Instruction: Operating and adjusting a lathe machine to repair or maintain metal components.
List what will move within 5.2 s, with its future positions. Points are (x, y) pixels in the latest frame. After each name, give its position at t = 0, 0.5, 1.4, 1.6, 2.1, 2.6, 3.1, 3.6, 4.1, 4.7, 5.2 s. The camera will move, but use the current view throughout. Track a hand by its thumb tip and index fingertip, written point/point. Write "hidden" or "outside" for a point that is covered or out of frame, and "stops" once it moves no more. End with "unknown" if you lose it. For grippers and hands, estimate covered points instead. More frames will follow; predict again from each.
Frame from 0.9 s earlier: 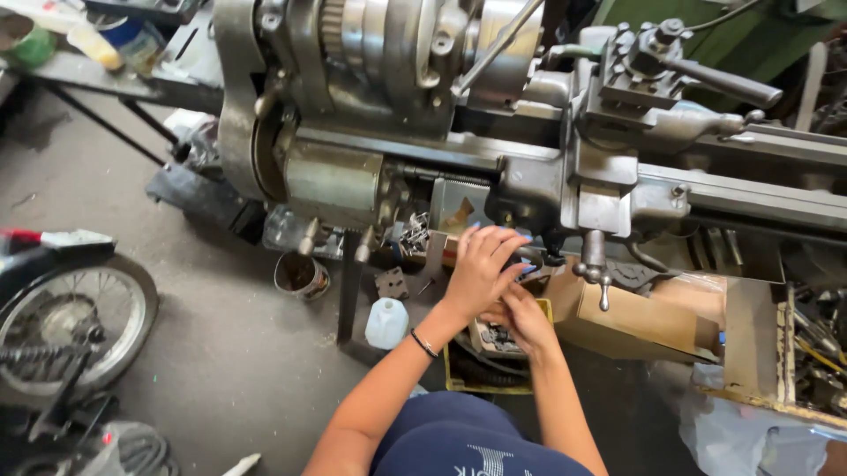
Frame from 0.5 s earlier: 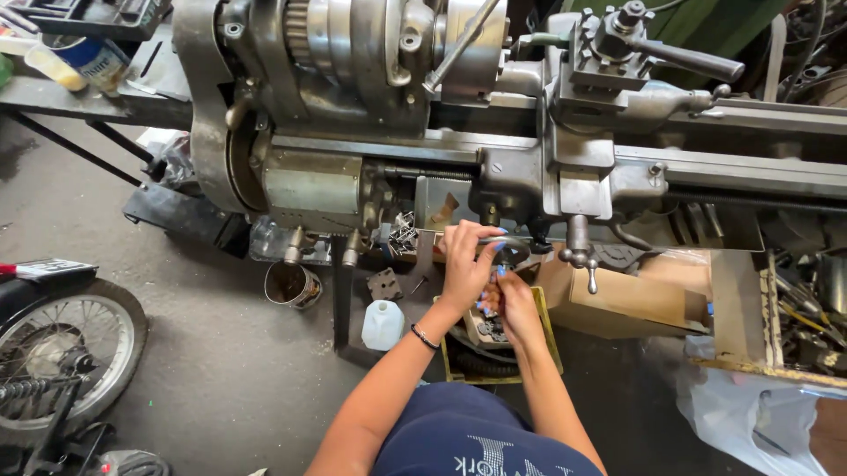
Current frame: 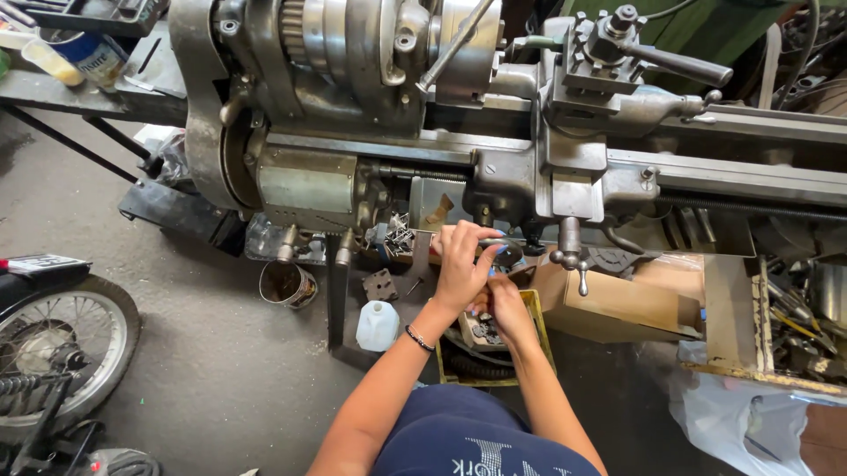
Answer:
right hand: (488, 276)/(477, 281) (482, 280)/(472, 281) (552, 257)/(572, 262) (566, 272)/(575, 240) (571, 269)/(553, 244) (544, 268)/(606, 242) (553, 270)/(588, 250) (547, 262)/(586, 250) (486, 272)/(478, 280) (487, 273)/(480, 283) (539, 287)/(533, 271)

